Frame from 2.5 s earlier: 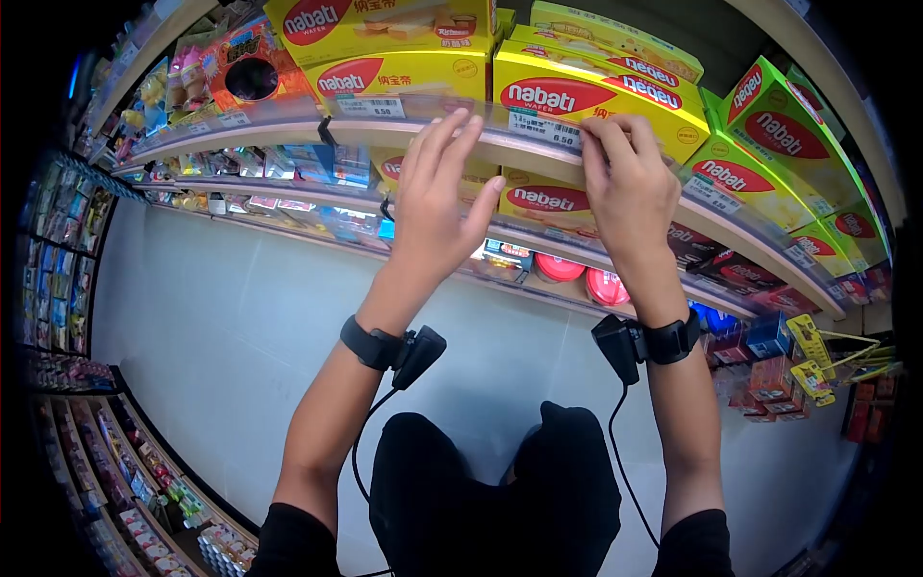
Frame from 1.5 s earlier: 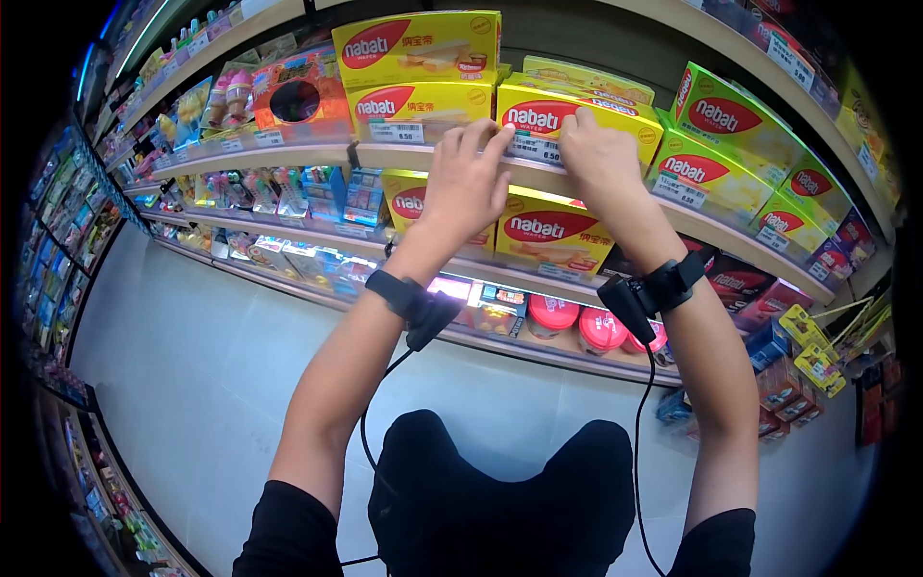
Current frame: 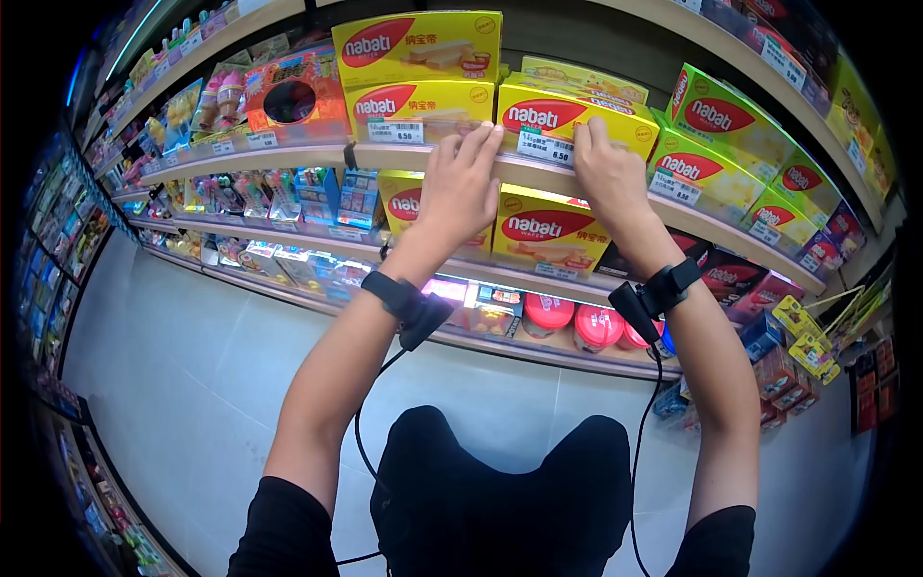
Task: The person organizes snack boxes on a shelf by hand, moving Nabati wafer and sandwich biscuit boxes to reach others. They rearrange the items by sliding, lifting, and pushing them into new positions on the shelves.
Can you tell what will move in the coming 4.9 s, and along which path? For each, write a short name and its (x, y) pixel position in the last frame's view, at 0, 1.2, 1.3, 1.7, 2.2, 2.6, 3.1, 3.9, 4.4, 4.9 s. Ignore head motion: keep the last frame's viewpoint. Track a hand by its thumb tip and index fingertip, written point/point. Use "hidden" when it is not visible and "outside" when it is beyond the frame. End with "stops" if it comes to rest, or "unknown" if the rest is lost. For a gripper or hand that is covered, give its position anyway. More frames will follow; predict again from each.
yellow Nabati wafer box: (586, 75) (564, 73) (561, 75) (575, 71) (593, 79) stops
left hand: (489, 181)/(500, 127) (588, 105)/(557, 83) (589, 107)/(555, 85) (576, 110)/(556, 78) (570, 179)/(586, 118) (563, 225)/(574, 166) (545, 240)/(565, 172) (632, 235)/(652, 174) (609, 232)/(637, 188) (649, 201)/(675, 170)
right hand: (591, 154)/(589, 145) (605, 92)/(594, 72) (600, 90)/(591, 82) (592, 96)/(587, 86) (617, 218)/(616, 197) (638, 271)/(638, 245) (654, 258)/(658, 236) (704, 190)/(707, 188) stops

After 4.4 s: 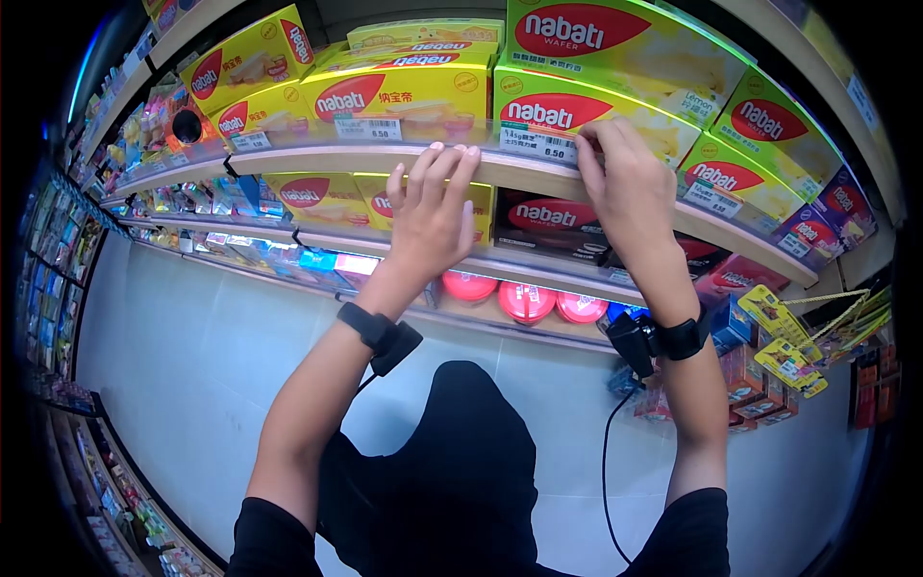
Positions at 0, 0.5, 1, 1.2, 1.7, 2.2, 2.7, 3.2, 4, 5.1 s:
white price tag: (538, 143) (543, 145) (544, 147) (542, 145) (525, 144) (518, 141) (513, 144) (504, 141) (533, 144) (568, 157)
left hand: (462, 208)/(475, 152) (485, 169)/(509, 122) (514, 165)/(539, 123) (513, 168)/(538, 125) (496, 137)/(508, 119) (484, 128)/(491, 123) (468, 130)/(491, 120) (448, 140)/(477, 110) (503, 160)/(535, 121) (512, 205)/(533, 150)
right hand: (581, 142)/(590, 140) (590, 151)/(595, 144) (565, 174)/(576, 156) (562, 179)/(576, 152) (519, 205)/(531, 164) (518, 204)/(530, 168) (555, 127)/(561, 122) (556, 133)/(557, 123) (567, 149)/(566, 135) (598, 169)/(608, 152)

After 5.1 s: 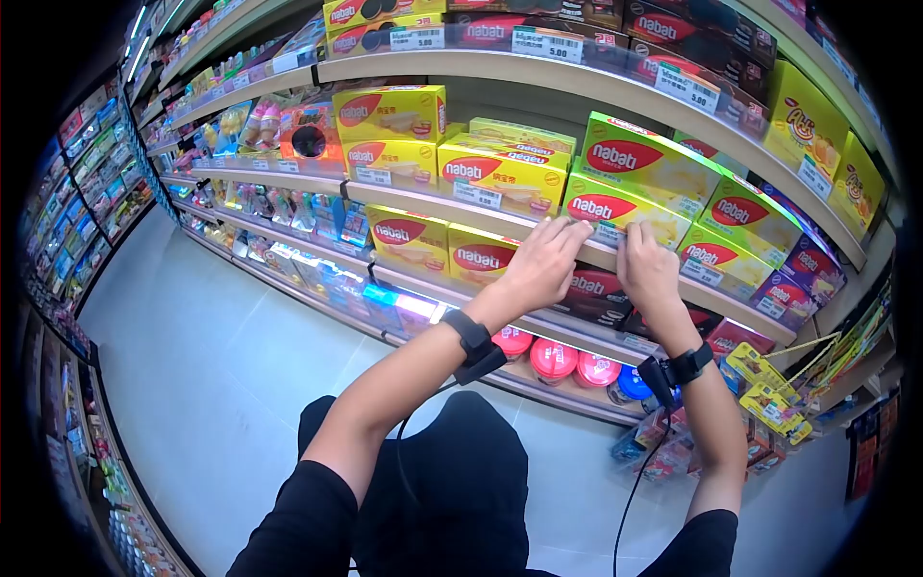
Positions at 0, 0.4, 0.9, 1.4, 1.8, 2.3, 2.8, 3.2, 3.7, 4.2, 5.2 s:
left hand: (569, 262)/(587, 228) (452, 249)/(453, 203) (373, 230)/(367, 187) (365, 217)/(351, 169) (363, 221)/(351, 169) (362, 222)/(355, 168) (361, 221)/(342, 164) (362, 221)/(341, 163) (360, 218)/(343, 163) (357, 214)/(342, 162) (371, 219)/(371, 165)
right hand: (624, 246)/(631, 235) (615, 244)/(625, 232) (605, 245)/(619, 237) (404, 204)/(402, 183) (394, 196)/(388, 169) (395, 176)/(396, 168) (393, 176)/(393, 170) (395, 173)/(396, 169) (395, 172)/(397, 167) (388, 172)/(394, 165) (454, 207)/(459, 195)

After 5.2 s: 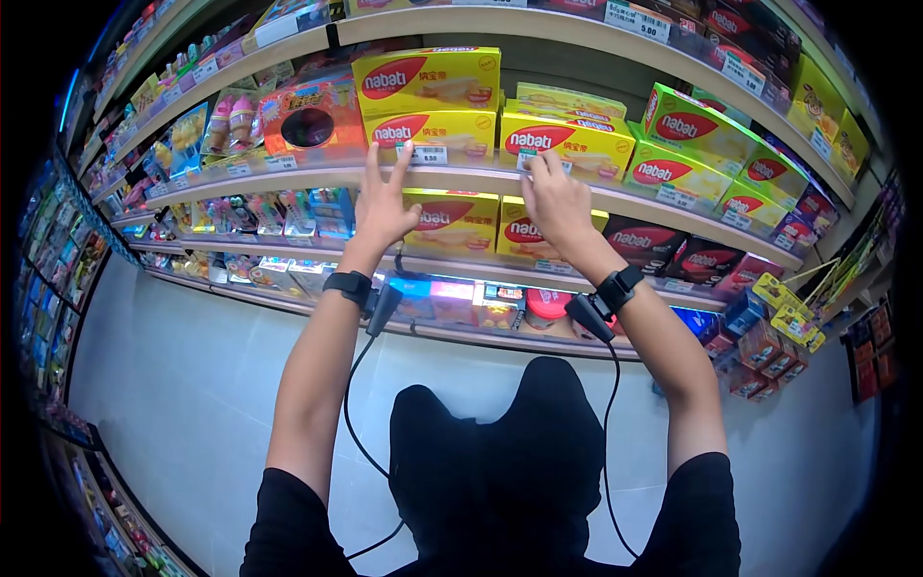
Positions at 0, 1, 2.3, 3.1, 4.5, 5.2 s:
left hand: (414, 206)/(411, 143) (530, 180)/(547, 156) (540, 159)/(547, 146) (545, 160)/(550, 151) (665, 242)/(676, 230) (760, 265)/(774, 254)
right hand: (527, 181)/(532, 168) (555, 166)/(559, 156) (547, 160)/(550, 154) (544, 162)/(547, 154) (706, 263)/(716, 250) (787, 259)/(789, 247)

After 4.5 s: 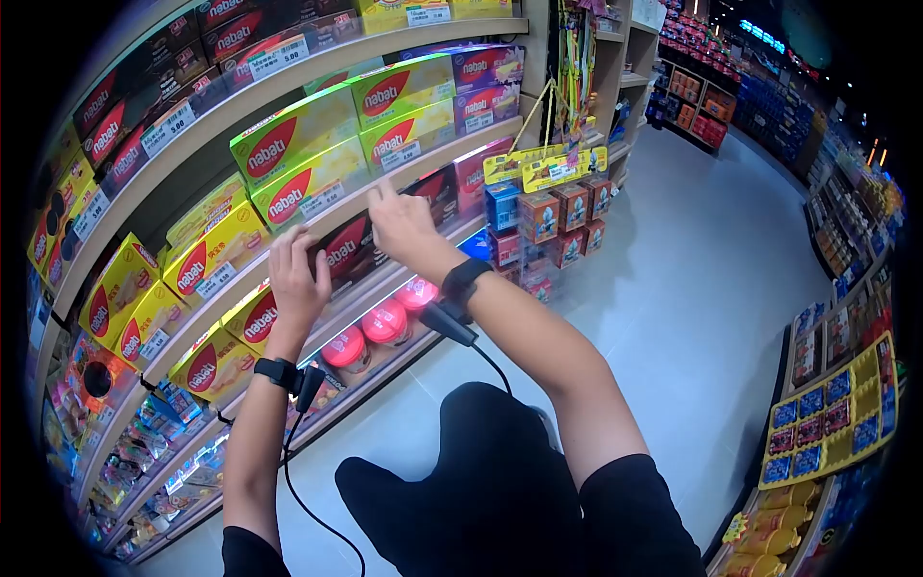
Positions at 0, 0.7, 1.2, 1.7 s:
left hand: (317, 254)/(312, 240) (453, 167)/(457, 146) stops
right hand: (381, 224)/(378, 207) (487, 132)/(481, 121) (492, 112)/(487, 106) (489, 111)/(485, 107)

